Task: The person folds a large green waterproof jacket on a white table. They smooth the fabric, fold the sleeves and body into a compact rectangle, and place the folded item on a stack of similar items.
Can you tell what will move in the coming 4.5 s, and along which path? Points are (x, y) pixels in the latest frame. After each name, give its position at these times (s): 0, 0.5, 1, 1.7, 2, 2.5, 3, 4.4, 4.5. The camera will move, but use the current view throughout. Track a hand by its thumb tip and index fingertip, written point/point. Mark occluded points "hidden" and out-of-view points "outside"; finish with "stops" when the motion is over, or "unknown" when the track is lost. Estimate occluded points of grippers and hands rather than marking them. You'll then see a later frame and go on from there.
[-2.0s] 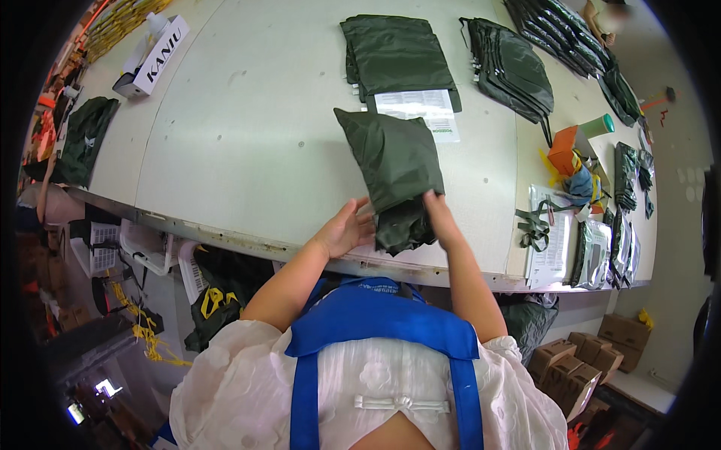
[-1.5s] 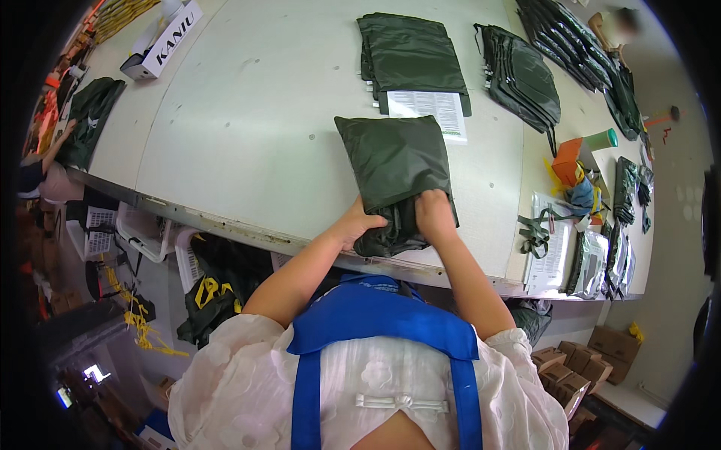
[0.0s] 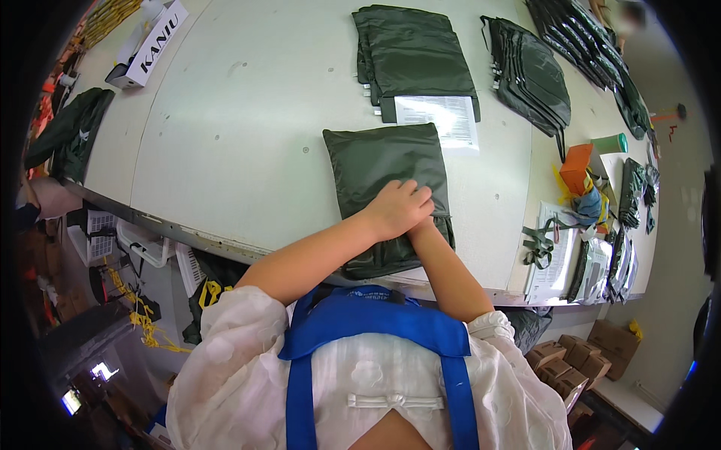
green pouch with folded rainwear: (389, 191) (395, 194) (401, 196) (396, 219) (436, 190) (416, 250) (421, 255) (435, 266) (434, 267)
left hand: (417, 214)/(420, 209) (390, 227)/(388, 193) (374, 246)/(370, 214) (351, 274)/(356, 234) (354, 196)/(364, 177) (393, 212)/(394, 203) (396, 218)/(395, 212) (411, 232)/(409, 229) (410, 228)/(408, 225)

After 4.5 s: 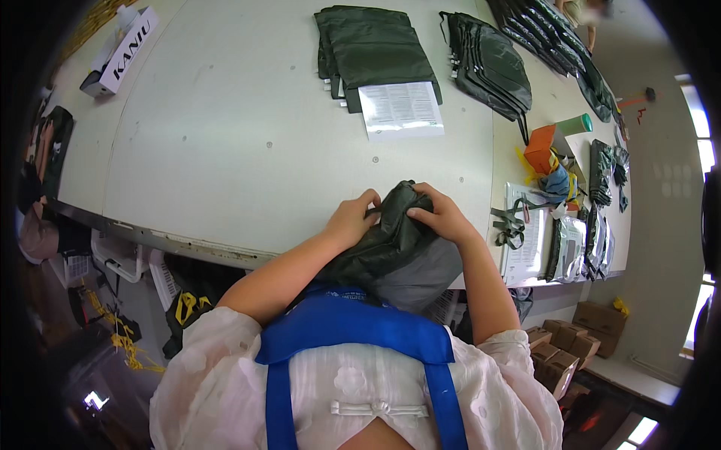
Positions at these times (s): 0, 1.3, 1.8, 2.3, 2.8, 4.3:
green pouch with folded rainwear: (403, 250) (377, 244) (365, 243) (367, 221) (382, 213) (372, 202)
left hand: (375, 214)/(373, 211) (348, 195)/(350, 188) (333, 200)/(333, 192) (322, 196)/(324, 187) (338, 202)/(339, 193) (323, 235)/(318, 234)
right hand: (410, 212)/(410, 192) (374, 209)/(379, 198) (363, 201)/(377, 196) (374, 173)/(376, 162) (331, 265)/(341, 218) (348, 243)/(329, 222)

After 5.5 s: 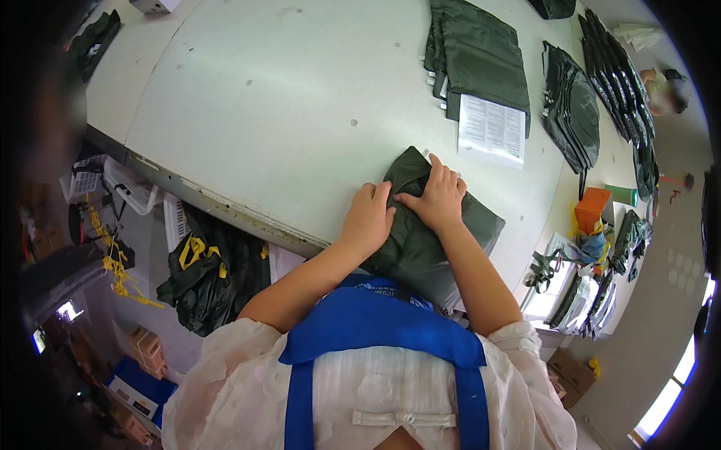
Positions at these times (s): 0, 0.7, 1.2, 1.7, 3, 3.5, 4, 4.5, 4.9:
green pouch with folded rainwear: (428, 238) (433, 243) (440, 242) (452, 231) (457, 249) (442, 244) (443, 244) (447, 233) (482, 283)
left hand: (393, 212)/(384, 184) (401, 212)/(394, 190) (409, 214)/(409, 212) (418, 221)/(413, 218) (405, 236)/(399, 231) (387, 254)/(382, 251) (396, 250)/(394, 232) (418, 230)/(427, 193) (443, 259)/(454, 222)
right hand: (398, 200)/(438, 152) (421, 196)/(430, 175) (424, 186)/(429, 173) (405, 237)/(418, 207) (399, 260)/(403, 260) (397, 250)/(401, 248) (444, 199)/(459, 186) (434, 218)/(459, 197) (437, 266)/(474, 246)

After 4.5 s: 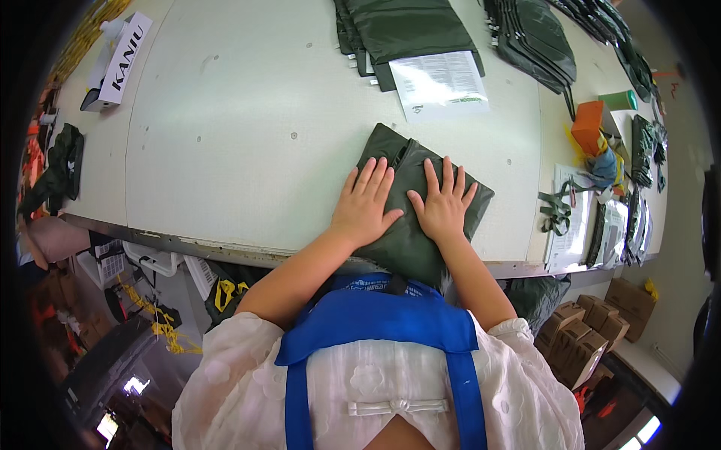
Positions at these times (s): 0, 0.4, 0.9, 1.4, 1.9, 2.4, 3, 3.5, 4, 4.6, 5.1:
green pouch with folded rainwear: (417, 205) (458, 249) (589, 289) (614, 236) (609, 240) stops
large green waterproof jacket: hidden hidden hidden hidden hidden (263, 332) (247, 340) (232, 406) (147, 351) (187, 29) (336, 50)
left hand: (397, 210)/(391, 171) (411, 234)/(418, 191) (479, 292)/(500, 264) (476, 256)/(474, 240) (408, 256)/(410, 244) (274, 299)/(261, 291) (263, 343)/(257, 343) outside (209, 349)/(213, 321) unknown
right hand: (411, 192)/(429, 162) (410, 243)/(453, 209) (602, 320)/(603, 309) (596, 263)/(596, 259) (567, 212)/(578, 202) (276, 243)/(255, 228) (260, 266)/(235, 257) (221, 366)/(214, 368) (121, 446)/(109, 430) outside (472, 145)/(468, 139)

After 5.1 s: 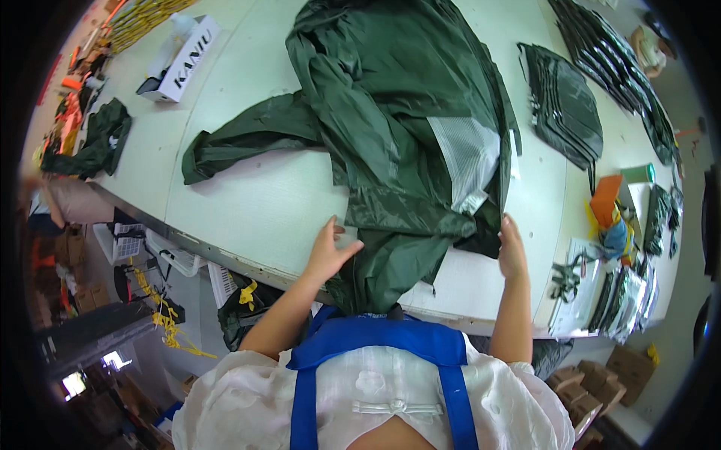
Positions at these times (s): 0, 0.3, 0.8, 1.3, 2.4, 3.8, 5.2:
large green waterproof jacket: (397, 112) (394, 116) (380, 147) (394, 221) (409, 166) (423, 177) (420, 169)
left hand: (359, 240)/(334, 213) (347, 209)/(354, 209) (382, 296)/(399, 262) (447, 334)/(459, 316) (370, 312)/(366, 292) (384, 302)/(387, 284) (426, 303)/(446, 285)
right hand: (501, 219)/(498, 211) (522, 214)/(517, 218) (435, 299)/(446, 280) (467, 335)/(493, 317) (501, 316)/(504, 310) (412, 313)/(424, 286) (449, 323)/(440, 308)

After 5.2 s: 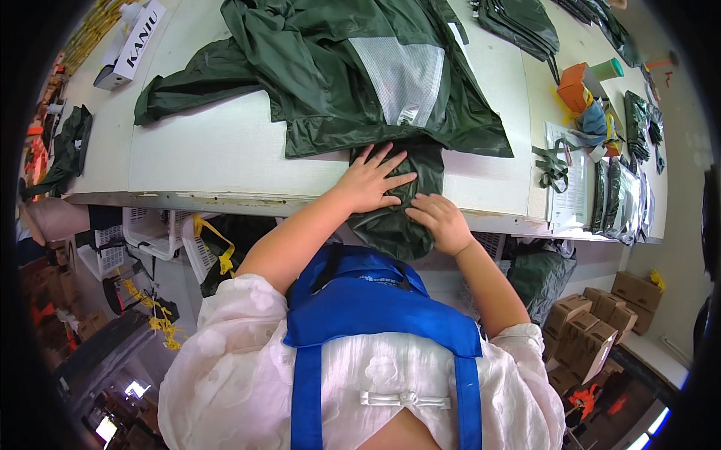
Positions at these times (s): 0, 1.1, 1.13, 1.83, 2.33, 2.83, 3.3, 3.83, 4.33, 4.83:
large green waterproof jacket: (360, 62) (338, 38) (338, 37) (334, 36) (335, 34) (337, 36) (332, 54) (340, 55) (340, 56) (346, 53)
left hand: (398, 203)/(415, 178) (392, 182)/(388, 174) (395, 184)/(391, 175) (387, 178)/(389, 161) (386, 157)/(384, 148) (368, 149)/(365, 134) (351, 159)/(348, 148) (420, 179)/(419, 172) (426, 174)/(419, 174) (342, 144)/(335, 142)
right hand: (429, 224)/(414, 203) (404, 198)/(398, 187) (405, 195)/(400, 185) (407, 165)/(416, 149) (423, 151)/(427, 142) (418, 159)/(419, 143) (412, 156)/(415, 142) (444, 175)/(437, 156) (435, 177)/(434, 162) (468, 167)/(471, 164)

